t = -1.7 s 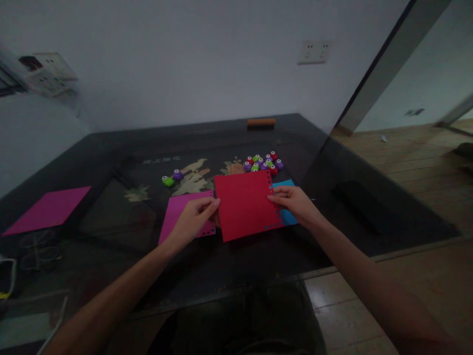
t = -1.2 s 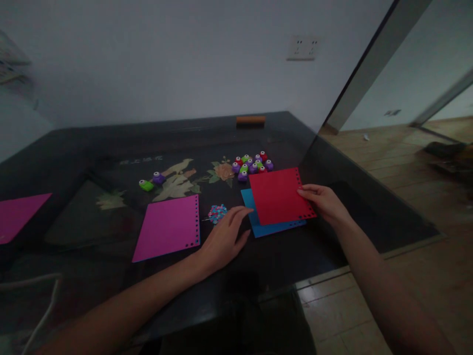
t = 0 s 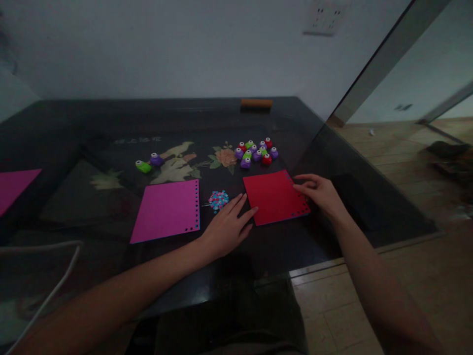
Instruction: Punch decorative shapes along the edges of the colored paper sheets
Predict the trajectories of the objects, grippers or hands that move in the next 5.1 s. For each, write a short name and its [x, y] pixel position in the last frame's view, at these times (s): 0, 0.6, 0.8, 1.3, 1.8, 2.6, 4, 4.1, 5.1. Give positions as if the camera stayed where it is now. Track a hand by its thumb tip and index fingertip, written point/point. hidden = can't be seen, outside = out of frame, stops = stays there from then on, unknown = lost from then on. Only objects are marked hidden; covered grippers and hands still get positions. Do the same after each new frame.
pink paper sheet with punched edge: [169, 209] [169, 209] [169, 209] [169, 209] [169, 209] [169, 209] [169, 209] [169, 209] [165, 194]
left hand: [250, 224]/[257, 209] [249, 224]/[259, 209] [249, 224]/[257, 209] [249, 224]/[257, 208] [239, 214]/[253, 204] [149, 185]/[159, 181] [166, 204]/[162, 184] [166, 204]/[162, 184] [142, 176]/[139, 169]
right hand: [293, 185]/[295, 179] [292, 187]/[295, 179] [292, 187]/[294, 180] [293, 187]/[294, 181] [296, 184]/[296, 179] [219, 184]/[213, 177] [195, 191]/[193, 178] [195, 191]/[193, 179] [187, 178]/[192, 184]

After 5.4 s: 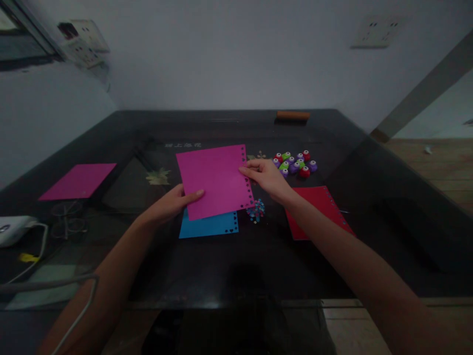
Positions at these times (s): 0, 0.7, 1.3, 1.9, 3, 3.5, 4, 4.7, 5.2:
pink paper sheet with punched edge: [214, 181] [216, 180] [215, 178] [193, 160] [163, 149] [175, 153] [211, 173] [235, 175] [230, 183]
left hand: [205, 191]/[208, 188] [215, 203]/[213, 212] [215, 204]/[213, 215] [200, 186]/[199, 196] [185, 170]/[188, 177] [193, 174]/[197, 185] [221, 196]/[223, 208] [247, 200]/[249, 214] [245, 210]/[248, 221]
right hand: [238, 169]/[242, 177] [240, 166]/[244, 173] [242, 163]/[243, 170] [244, 164]/[240, 171] [197, 165]/[202, 162] unknown

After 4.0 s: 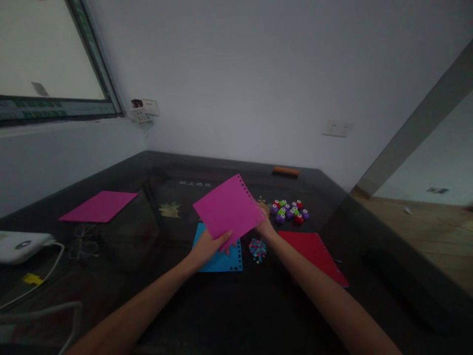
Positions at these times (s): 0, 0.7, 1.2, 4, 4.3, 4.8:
pink paper sheet with punched edge: [230, 210] [246, 214] [240, 220] [246, 234] stops
left hand: [234, 230]/[233, 242] [255, 236]/[255, 249] [252, 245]/[254, 256] [253, 258]/[253, 266] [253, 254]/[253, 268] [255, 255]/[253, 270]
right hand: [236, 201]/[236, 197] [279, 235]/[275, 231] [272, 247]/[268, 237] [272, 247]/[272, 243] stops

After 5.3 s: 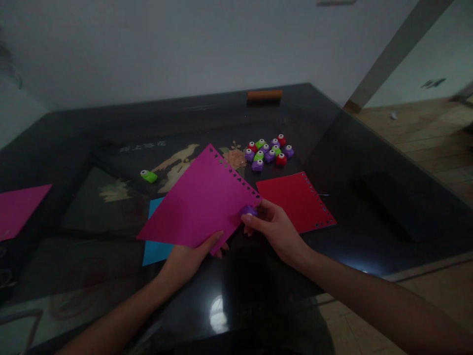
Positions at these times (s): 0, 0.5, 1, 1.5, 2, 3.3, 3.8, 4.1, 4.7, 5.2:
pink paper sheet with punched edge: [203, 201] [203, 202] [203, 203] [202, 203] [202, 203] [201, 204] [201, 203] [193, 199] [182, 192] [175, 191]
purple craft punch: [249, 213] [249, 213] [249, 213] [249, 213] [249, 212] [249, 212] [246, 211] [241, 211] [243, 207] [251, 201]
left hand: [221, 231]/[222, 247] [222, 231]/[222, 247] [221, 232]/[222, 248] [222, 233]/[222, 248] [222, 232]/[222, 250] [224, 234]/[224, 251] [224, 235]/[225, 249] [221, 230]/[223, 244] [214, 223]/[218, 238] [210, 222]/[215, 237]
right hand: [239, 218]/[242, 210] [239, 218]/[242, 210] [240, 217]/[243, 211] [239, 216]/[244, 212] [238, 215]/[244, 212] [238, 215]/[243, 211] [237, 214]/[242, 209] [235, 216]/[238, 207] [243, 208]/[236, 200] [256, 190]/[238, 198]

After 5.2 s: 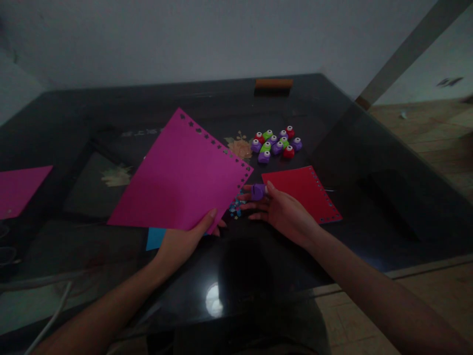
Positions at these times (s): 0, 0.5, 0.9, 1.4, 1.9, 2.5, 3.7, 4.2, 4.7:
pink paper sheet with punched edge: [182, 177] [183, 177] [181, 177] [169, 169] [173, 167] [185, 171] [198, 175] [203, 176] [208, 179]
purple craft punch: [258, 192] [260, 195] [265, 191] [261, 193] [262, 193] [259, 196] [294, 159] [276, 135] [266, 121]
left hand: [216, 211]/[220, 226] [218, 211]/[221, 225] [217, 209]/[222, 224] [209, 202]/[207, 214] [214, 203]/[220, 210] [216, 205]/[220, 214] [219, 210]/[224, 220] [220, 212]/[225, 222] [220, 213]/[225, 224]
right hand: [264, 181]/[245, 189] [266, 181]/[244, 192] [261, 185]/[253, 188] [257, 192]/[252, 187] [262, 187]/[254, 184] [256, 195]/[251, 188] [295, 164]/[290, 155] unknown

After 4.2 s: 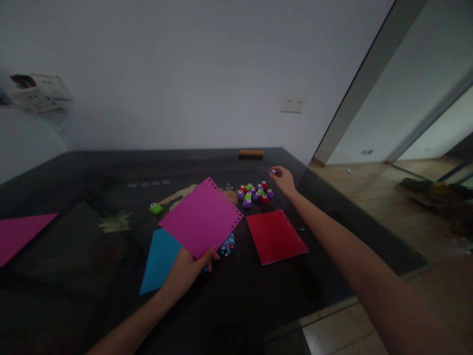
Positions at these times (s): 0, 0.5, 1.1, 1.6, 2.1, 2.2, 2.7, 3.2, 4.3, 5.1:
pink paper sheet with punched edge: [202, 217] [207, 219] [208, 218] [212, 215] [229, 232] [231, 232] [234, 230] [239, 229] [279, 229] [277, 232]
purple craft punch: [254, 187] [247, 177] [245, 182] stops
left hand: [214, 245]/[217, 257] [214, 246]/[217, 258] [215, 247]/[218, 258] [215, 244]/[217, 255] [224, 260]/[222, 276] [224, 257]/[221, 272] [219, 247]/[218, 255] [225, 247]/[224, 255] [255, 264]/[265, 252] [256, 268]/[265, 255]

